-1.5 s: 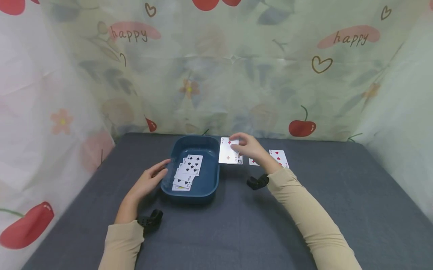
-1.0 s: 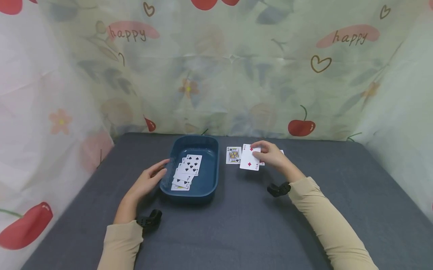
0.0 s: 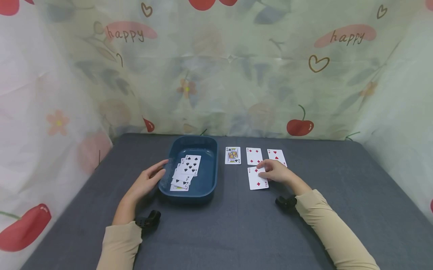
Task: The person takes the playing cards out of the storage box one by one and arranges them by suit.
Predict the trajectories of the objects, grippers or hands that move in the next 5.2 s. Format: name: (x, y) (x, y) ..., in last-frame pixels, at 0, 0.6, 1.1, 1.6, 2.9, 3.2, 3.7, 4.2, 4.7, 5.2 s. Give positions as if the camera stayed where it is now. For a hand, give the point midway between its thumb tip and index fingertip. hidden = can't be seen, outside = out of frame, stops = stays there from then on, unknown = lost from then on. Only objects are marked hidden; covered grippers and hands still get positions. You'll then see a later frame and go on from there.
eight of spades card: (191, 165) (191, 165) (191, 165) (191, 165) (191, 165) (191, 165) (191, 165) (190, 165) (191, 164) (189, 156)
right hand: (257, 171) (258, 171) (258, 172) (248, 164) (191, 150) (189, 152) (191, 155) (191, 158) (192, 159) (192, 145)

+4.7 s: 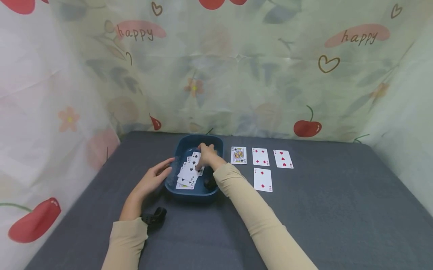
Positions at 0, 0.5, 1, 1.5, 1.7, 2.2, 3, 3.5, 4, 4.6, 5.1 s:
eight of spades card: (197, 163) (195, 155) (205, 154) (239, 150) (247, 152) (266, 154) (305, 154) (307, 157) stops
right hand: (198, 157) (199, 144) (206, 144) (239, 141) (248, 144) (266, 146) (306, 150) (309, 153) (308, 155) (302, 148) (252, 139)

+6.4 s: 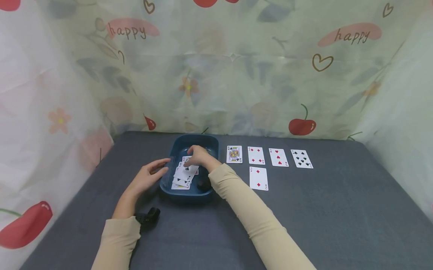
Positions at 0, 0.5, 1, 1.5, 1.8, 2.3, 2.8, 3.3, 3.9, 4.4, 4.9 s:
ace of clubs card: (187, 170) (187, 170) (185, 164) (195, 152) (214, 148) (235, 156) (235, 173) (235, 177) stops
right hand: (187, 158) (190, 164) (189, 154) (199, 140) (217, 138) (236, 147) (236, 162) (237, 167) (236, 165) (214, 154) (191, 151)

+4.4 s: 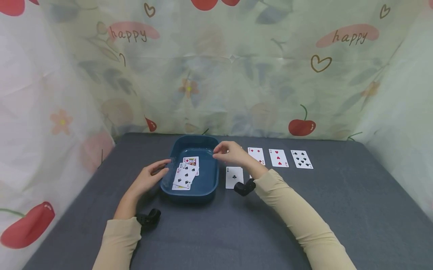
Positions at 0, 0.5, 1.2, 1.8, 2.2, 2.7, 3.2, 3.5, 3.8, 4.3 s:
five of spades card: (185, 175) (185, 175) (185, 175) (184, 176) (183, 175) (182, 166) (209, 154) (226, 154) (244, 154) (281, 162)
right hand: (214, 154) (191, 151) (186, 158) (189, 167) (190, 167) (187, 152) (208, 144) (225, 144) (242, 145) (278, 152)

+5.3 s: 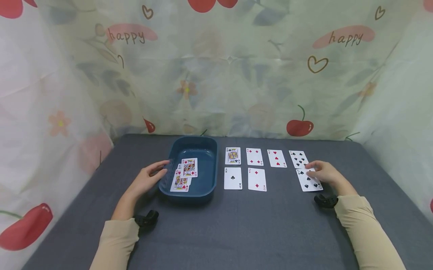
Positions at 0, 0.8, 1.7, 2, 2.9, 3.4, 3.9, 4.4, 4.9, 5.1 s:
king of diamonds card: (189, 167) (189, 167) (189, 167) (189, 167) (189, 167) (188, 166) (187, 167) (185, 173) (184, 159) (187, 155)
right hand: (303, 170) (301, 168) (232, 152) (209, 149) (185, 154) (188, 162) (189, 165) (190, 166) (187, 151) (190, 148)

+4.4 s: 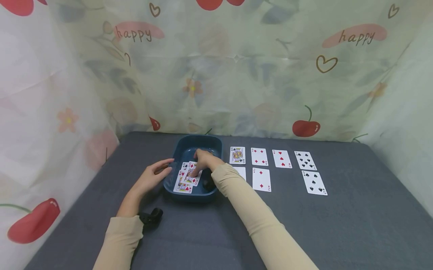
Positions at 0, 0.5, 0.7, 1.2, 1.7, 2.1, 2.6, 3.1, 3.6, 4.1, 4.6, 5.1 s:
king of diamonds card: (191, 173) (191, 160) (193, 156) (220, 156) (249, 173) (264, 195) (266, 209) stops
right hand: (194, 165) (191, 150) (195, 146) (220, 145) (248, 160) (260, 182) (263, 195) (257, 190) (224, 174) (191, 157) (186, 160) (187, 170)

